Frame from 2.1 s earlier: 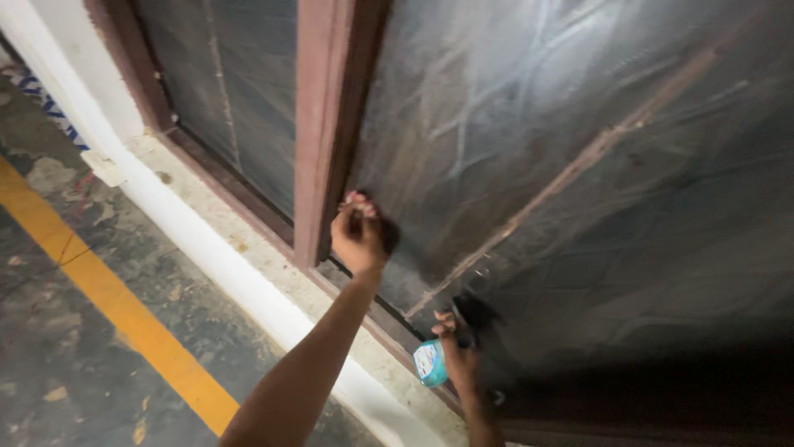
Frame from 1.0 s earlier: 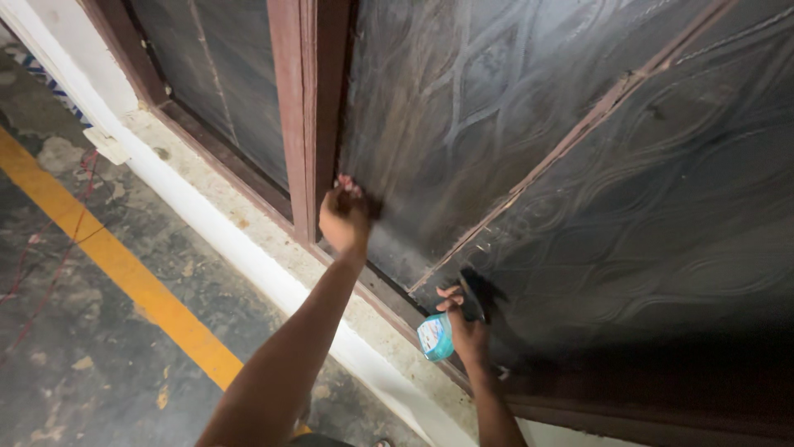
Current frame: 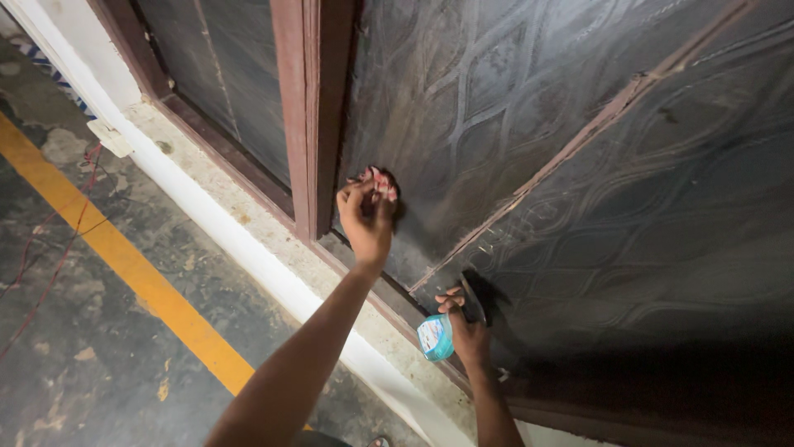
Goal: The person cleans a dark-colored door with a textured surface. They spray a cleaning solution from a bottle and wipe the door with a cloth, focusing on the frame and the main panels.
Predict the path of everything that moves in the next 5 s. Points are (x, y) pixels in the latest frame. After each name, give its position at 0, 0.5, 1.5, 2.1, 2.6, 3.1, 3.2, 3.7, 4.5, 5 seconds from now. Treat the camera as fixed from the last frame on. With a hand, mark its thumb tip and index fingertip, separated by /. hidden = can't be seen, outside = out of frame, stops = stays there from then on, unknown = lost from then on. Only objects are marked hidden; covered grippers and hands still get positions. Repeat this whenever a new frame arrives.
red patterned cloth: (378, 191) (399, 214) (425, 204) (437, 200) (413, 256) (454, 214) (453, 233) (456, 231) (483, 207) (525, 174)
left hand: (386, 198)/(375, 185) (405, 221)/(396, 213) (423, 214)/(421, 199) (440, 212)/(439, 196) (414, 261)/(418, 254) (449, 223)/(451, 211) (449, 243)/(452, 230) (456, 236)/(455, 222) (481, 214)/(481, 199) (509, 187)/(522, 166)

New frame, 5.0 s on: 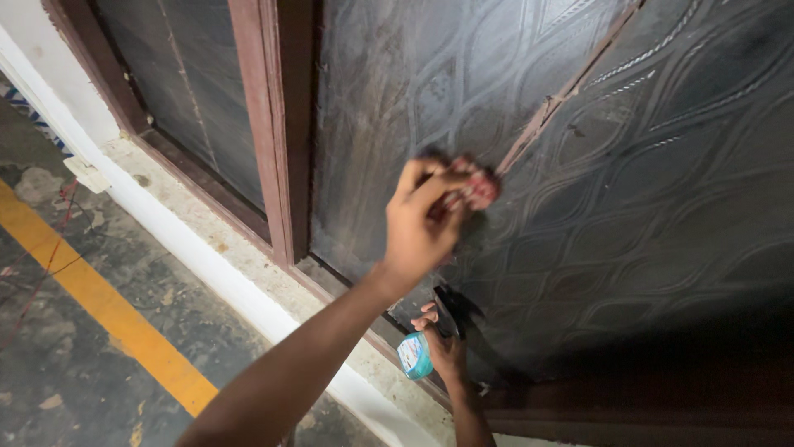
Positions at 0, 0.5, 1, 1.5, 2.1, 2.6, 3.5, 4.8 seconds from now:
red patterned cloth: (468, 186) (411, 243) (402, 252) (422, 246) (403, 272) (407, 258) (404, 262) (376, 266)
left hand: (456, 199)/(463, 179) (412, 247)/(410, 234) (399, 257)/(402, 245) (423, 255)/(420, 241) (407, 276)/(407, 268) (402, 265)/(409, 256) (404, 267)/(407, 260) (375, 270)/(370, 262)

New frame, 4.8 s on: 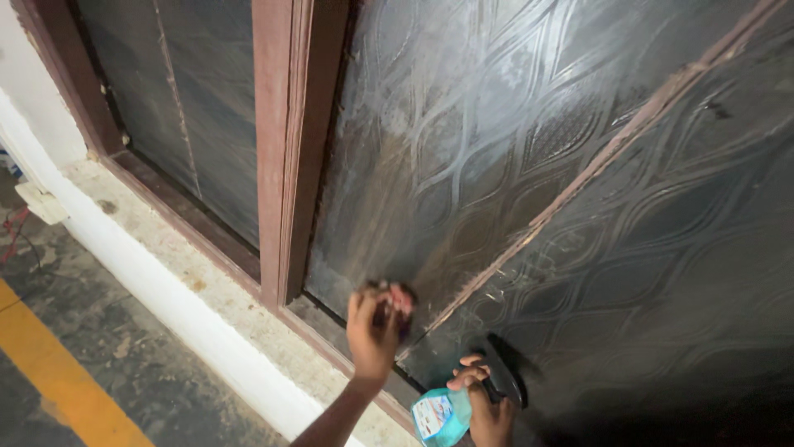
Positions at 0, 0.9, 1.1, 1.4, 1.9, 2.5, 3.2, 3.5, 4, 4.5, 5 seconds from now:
red patterned cloth: (395, 302) (369, 251) (360, 254) (351, 304) (362, 236) (340, 251) (326, 272) (357, 205) (324, 280) (336, 240) (322, 280)
left hand: (392, 306)/(388, 296) (368, 260)/(363, 246) (359, 260)/(354, 247) (355, 308)/(349, 299) (361, 248)/(358, 230) (339, 250)/(333, 237) (326, 272)/(327, 266) (357, 216)/(351, 198) (323, 282)/(319, 272) (335, 254)/(332, 234) (330, 276)/(325, 267)
right hand: (469, 378)/(463, 380) (472, 374)/(464, 375) (468, 381)/(465, 386) (470, 391)/(467, 385) (474, 383)/(458, 388) (480, 364)/(472, 354) (485, 367)/(482, 360) (475, 378)/(465, 381) stops

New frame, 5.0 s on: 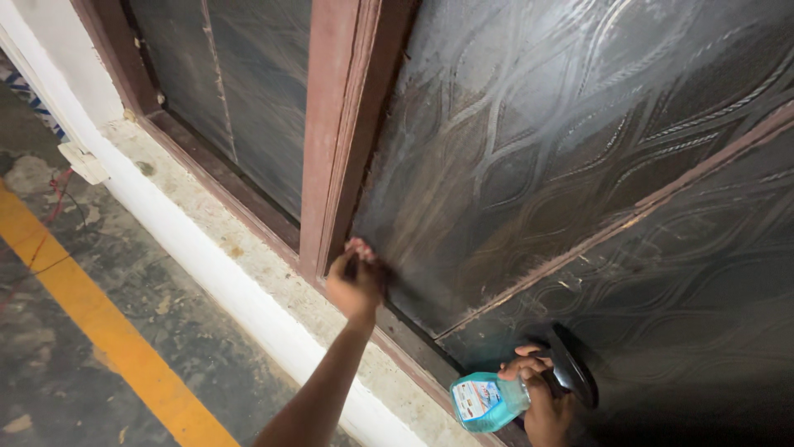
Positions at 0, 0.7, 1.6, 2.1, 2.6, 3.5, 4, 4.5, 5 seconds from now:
red patterned cloth: (360, 257) (363, 250) (380, 281) (422, 313) (395, 282) (437, 325) (449, 316) (415, 340) (373, 307)
left hand: (367, 254)/(363, 244) (358, 258)/(358, 246) (380, 277)/(375, 266) (421, 314)/(420, 309) (400, 286)/(398, 283) (441, 334)/(447, 323) (447, 328)/(457, 317) (418, 324)/(414, 315) (357, 267)/(355, 268)
right hand: (527, 371)/(514, 372) (526, 370)/(518, 366) (527, 373)/(528, 362) (525, 368)/(513, 370) (526, 369)/(514, 369) (526, 372)/(515, 374) (527, 370)/(520, 371) stops

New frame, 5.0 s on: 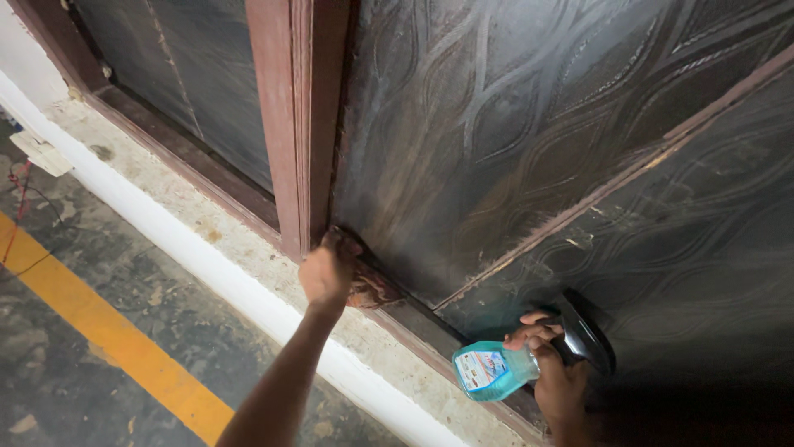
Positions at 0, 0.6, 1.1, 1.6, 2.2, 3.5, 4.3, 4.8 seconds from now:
red patterned cloth: (365, 282) (396, 281) (377, 281) (430, 301) (352, 271) (234, 419) (241, 378) (256, 400)
blue spray bottle with black trigger: (505, 368) (504, 366) (505, 366) (507, 369) (507, 370) outside outside outside
left hand: (344, 241)/(343, 242) (395, 277)/(391, 271) (356, 246)/(349, 248) (430, 305)/(424, 295) (361, 297)/(345, 263) (180, 385)/(225, 374) (223, 347)/(242, 346) (249, 383)/(259, 365)
right hand: (534, 339)/(527, 335) (533, 339)/(530, 335) (531, 342)/(524, 336) (532, 343)/(522, 342) (532, 342)/(522, 342) (463, 409)/(470, 384) (308, 407)/(319, 399) (324, 392)/(332, 409)

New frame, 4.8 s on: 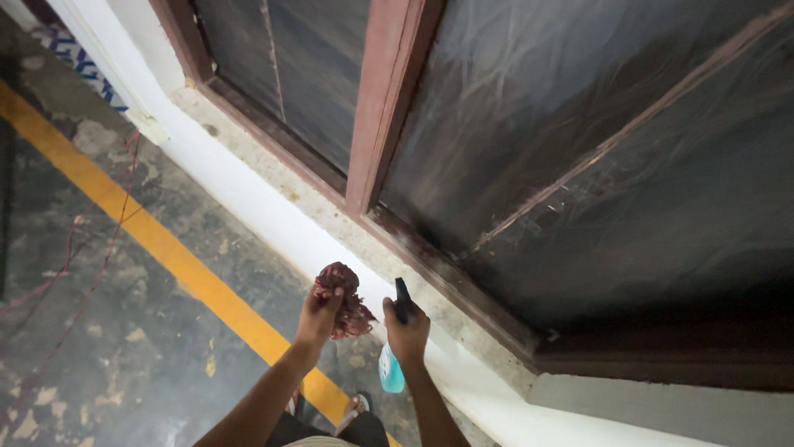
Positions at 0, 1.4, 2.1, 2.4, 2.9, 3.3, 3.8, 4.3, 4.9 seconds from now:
red patterned cloth: (344, 300) (358, 317) (357, 329) (383, 328) (427, 322) (441, 326) (450, 341) (445, 345) (409, 327)
blue spray bottle with black trigger: (395, 355) (429, 378) (427, 383) (436, 397) (446, 408) (457, 425) (475, 444) outside (457, 420)
left hand: (341, 289)/(344, 281) (356, 309)/(356, 302) (358, 322)/(360, 314) (387, 327)/(386, 317) (432, 322)/(428, 315) (447, 325)/(444, 322) (456, 337)/(454, 334) (452, 341)/(452, 336) (416, 323)/(414, 319)
right hand: (386, 301)/(389, 313) (430, 316)/(434, 324) (431, 324)/(435, 333) (441, 336)/(445, 343) (459, 352)/(462, 359) (472, 367)/(477, 374) (496, 387)/(497, 397) (492, 389)/(493, 402) (485, 364)/(486, 374)

